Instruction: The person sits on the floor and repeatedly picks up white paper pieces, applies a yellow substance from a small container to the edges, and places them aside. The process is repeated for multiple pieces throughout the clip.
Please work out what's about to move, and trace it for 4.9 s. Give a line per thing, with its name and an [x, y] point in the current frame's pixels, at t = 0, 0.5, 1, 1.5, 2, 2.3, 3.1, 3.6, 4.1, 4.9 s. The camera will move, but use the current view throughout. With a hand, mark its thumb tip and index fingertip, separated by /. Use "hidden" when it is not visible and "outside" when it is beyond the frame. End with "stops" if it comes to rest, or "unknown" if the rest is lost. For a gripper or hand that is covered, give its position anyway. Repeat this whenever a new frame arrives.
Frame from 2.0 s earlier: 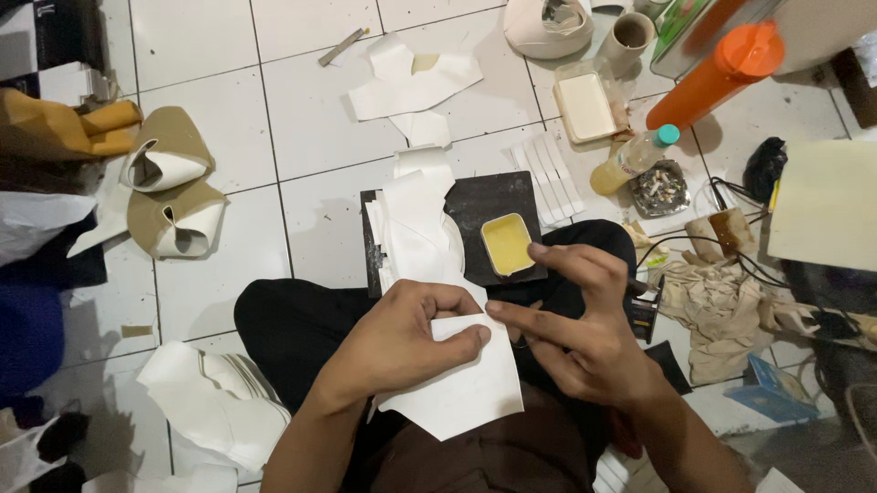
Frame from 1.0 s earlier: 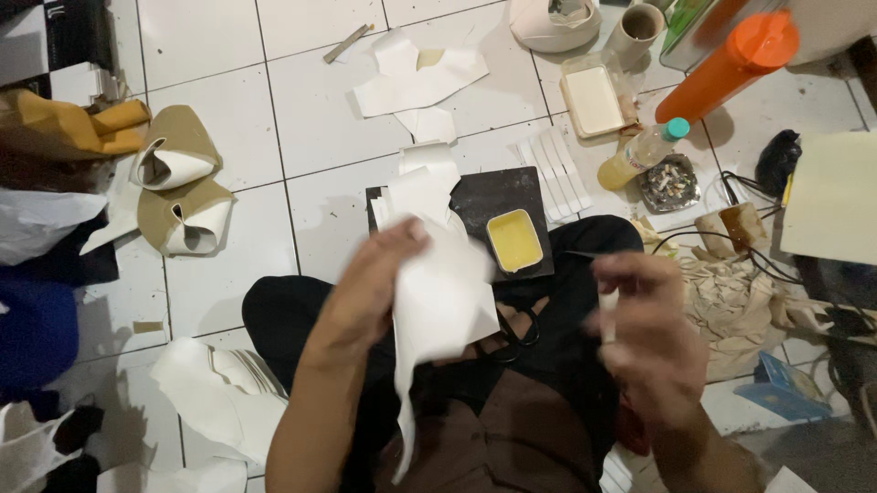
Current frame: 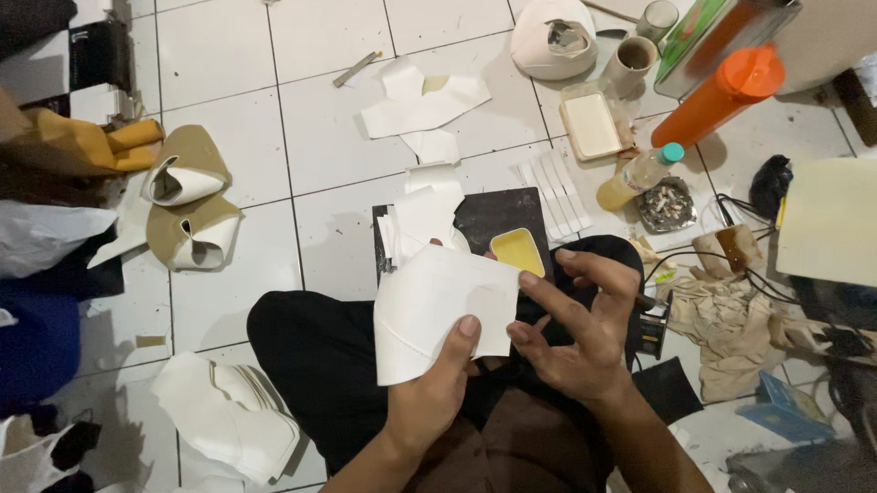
white shoe-upper cutout: [432, 308] [421, 313] [412, 303] [359, 174] [352, 43] [415, 76] [425, 113] stops
white shoe-upper cutout: [430, 219] [430, 219] [430, 219] [430, 219] [430, 219] [430, 219] [430, 219] [451, 252] [447, 243] [467, 358]
left hand: [478, 324]/[469, 263] [465, 331]/[424, 257] [449, 313]/[420, 268] [355, 196]/[357, 182] [365, 59]/[360, 69] [450, 99]/[456, 88] [450, 250]/[398, 227] [428, 229]/[391, 211] [423, 229]/[425, 223] [504, 351]/[510, 346]
right hand: [516, 331]/[531, 287] [507, 338]/[508, 288] [498, 383]/[494, 329] [594, 346]/[585, 312] [595, 312]/[591, 293] [611, 303]/[607, 288] [499, 280]/[511, 261] [522, 315]/[531, 294] [529, 313]/[541, 283] [532, 330]/[509, 322]

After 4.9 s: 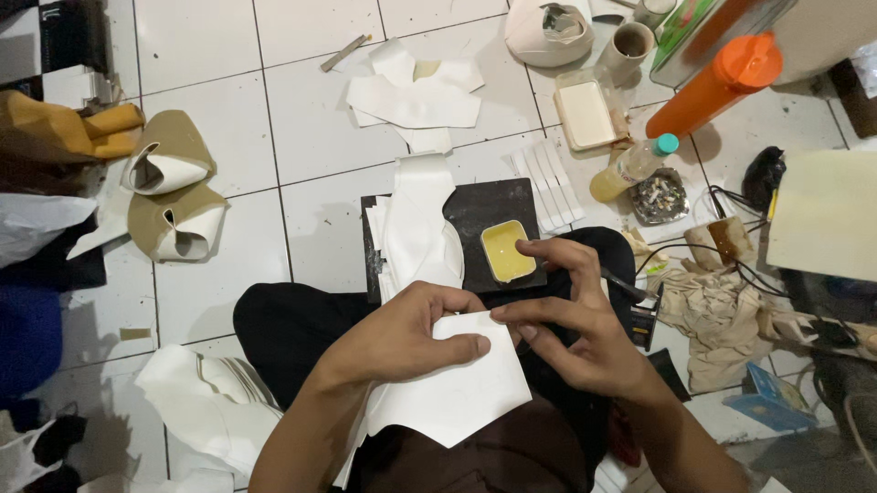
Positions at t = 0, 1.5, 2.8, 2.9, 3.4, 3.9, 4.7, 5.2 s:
white shoe-upper cutout: [449, 383] [419, 266] [409, 299] [406, 298] [339, 178] [390, 39] [421, 92] [421, 92]
left hand: [495, 352]/[500, 346] [274, 230]/[351, 183] [454, 319]/[434, 268] [452, 312]/[426, 264] [352, 198]/[357, 192] [395, 49]/[399, 60] [395, 189]/[376, 187] [445, 202]/[397, 170]
right hand: [524, 330]/[500, 322] [542, 298]/[624, 229] [493, 367]/[483, 314] [489, 375]/[480, 322] [583, 347]/[571, 307] [586, 306]/[579, 287] [506, 285]/[518, 253] [493, 284]/[505, 268]

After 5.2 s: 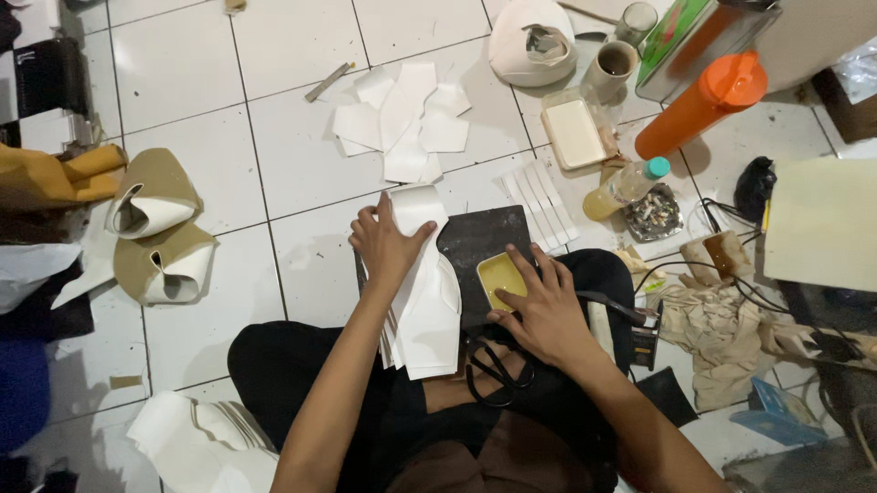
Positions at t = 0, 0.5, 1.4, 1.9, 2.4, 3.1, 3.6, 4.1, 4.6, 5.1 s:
white shoe-upper cutout: [426, 282] [418, 284] [455, 450] [466, 444] [459, 424] [384, 308] [423, 302] [391, 355] [389, 383] [389, 365]
left hand: [435, 235]/[385, 204] [399, 215]/[402, 217] [491, 426]/[498, 419] [496, 416]/[486, 425] [488, 383]/[482, 394] [349, 251]/[362, 256] [275, 290]/[304, 261] [424, 395]/[412, 312] [440, 419]/[379, 343] [435, 405]/[401, 336]
right hand: [488, 321]/[499, 302] [515, 347]/[525, 317] [516, 400]/[495, 395] [538, 387]/[500, 388] [551, 398]/[514, 423] outside/[592, 319] [570, 340]/[655, 273] [480, 367]/[553, 301] [488, 404]/[493, 352] [489, 435]/[477, 384]

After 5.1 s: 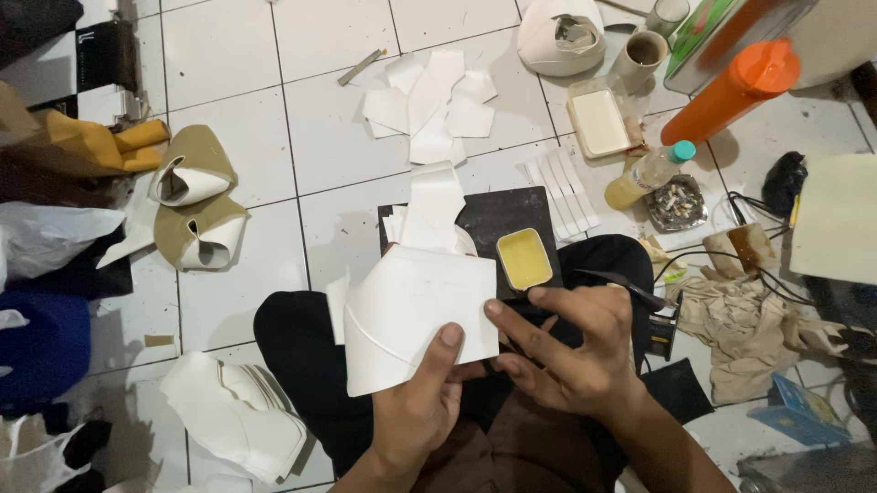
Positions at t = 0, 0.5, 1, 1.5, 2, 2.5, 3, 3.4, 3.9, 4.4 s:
white shoe-upper cutout: [411, 315] [396, 276] [314, 90] [427, 99] stops
white shoe-upper cutout: [436, 212] [436, 212] [436, 212] [436, 212] [436, 212] [436, 212] [454, 235] [445, 275] [452, 406] [458, 405]
left hand: [455, 339]/[424, 281] [412, 296]/[395, 255] [331, 96]/[329, 107] [464, 120]/[462, 143] [460, 238]/[422, 212] [456, 213]/[409, 190] [425, 196]/[413, 190] [431, 230]/[427, 234] [486, 357]/[496, 348] [489, 366]/[491, 367]
right hand: [505, 366]/[496, 319] [547, 428]/[533, 370] [616, 331]/[605, 308] [622, 315]/[610, 300] [511, 289]/[523, 257] [503, 295]/[515, 274] [528, 322]/[537, 287] [537, 316]/[547, 294] [528, 358]/[509, 341] [526, 350]/[505, 349]

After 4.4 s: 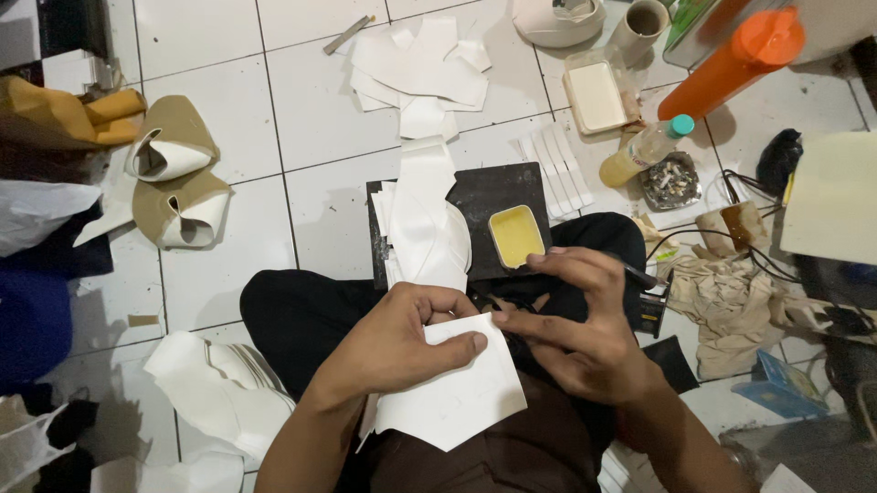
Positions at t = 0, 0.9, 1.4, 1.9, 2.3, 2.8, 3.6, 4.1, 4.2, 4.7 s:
white shoe-upper cutout: [452, 386] [447, 361] [385, 259] [425, 276] [337, 250] [330, 282] [394, 314] [395, 305] [391, 300] [383, 282]
left hand: [483, 345]/[485, 346] [467, 313]/[468, 305] [349, 217]/[353, 211] [475, 350]/[471, 296] [381, 283]/[316, 218] [404, 296]/[327, 238] [450, 324]/[372, 261] [448, 323]/[372, 258] [445, 320]/[368, 257] [431, 311]/[376, 257]
right hand: [522, 329]/[500, 328] [552, 338]/[504, 353] [563, 402]/[584, 257] [489, 299]/[572, 210] [504, 274]/[516, 242] [520, 294]/[529, 268] [532, 309]/[515, 272] [498, 312]/[476, 279] [494, 321]/[470, 289] [510, 383]/[492, 343]

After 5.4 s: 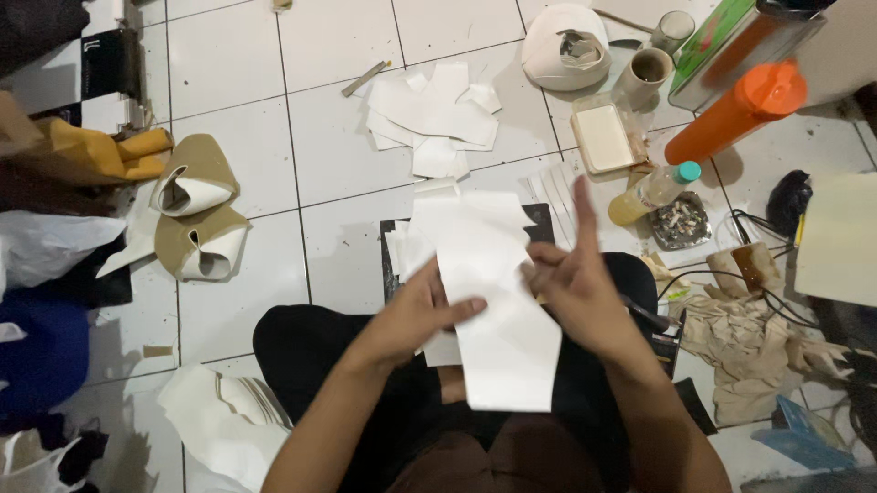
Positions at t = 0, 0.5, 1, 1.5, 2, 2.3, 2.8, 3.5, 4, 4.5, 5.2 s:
white shoe-upper cutout: [493, 299] [423, 91] [432, 112] stops
white shoe-upper cutout: [436, 192] [436, 192] [436, 192] [436, 192] [452, 291] [440, 409] [491, 430] [474, 411] [449, 369] [479, 331] [388, 375]
left hand: [485, 307]/[477, 257] [408, 122]/[377, 98] [461, 231]/[419, 208] [434, 220]/[417, 202] [437, 247]/[440, 249] [475, 327]/[471, 324] [499, 359]/[505, 354] [491, 349]/[491, 350] [458, 303]/[462, 275] [333, 238]/[370, 209] [467, 357]/[442, 301]
right hand: [529, 282]/[587, 194] [632, 270]/[669, 230] [520, 309]/[533, 278] [516, 318]/[526, 295] [540, 337]/[550, 310] [558, 337]/[561, 318] [533, 354]/[511, 338] [542, 367]/[513, 363] [576, 387]/[549, 393] [544, 325]/[634, 251] [502, 340]/[510, 292]

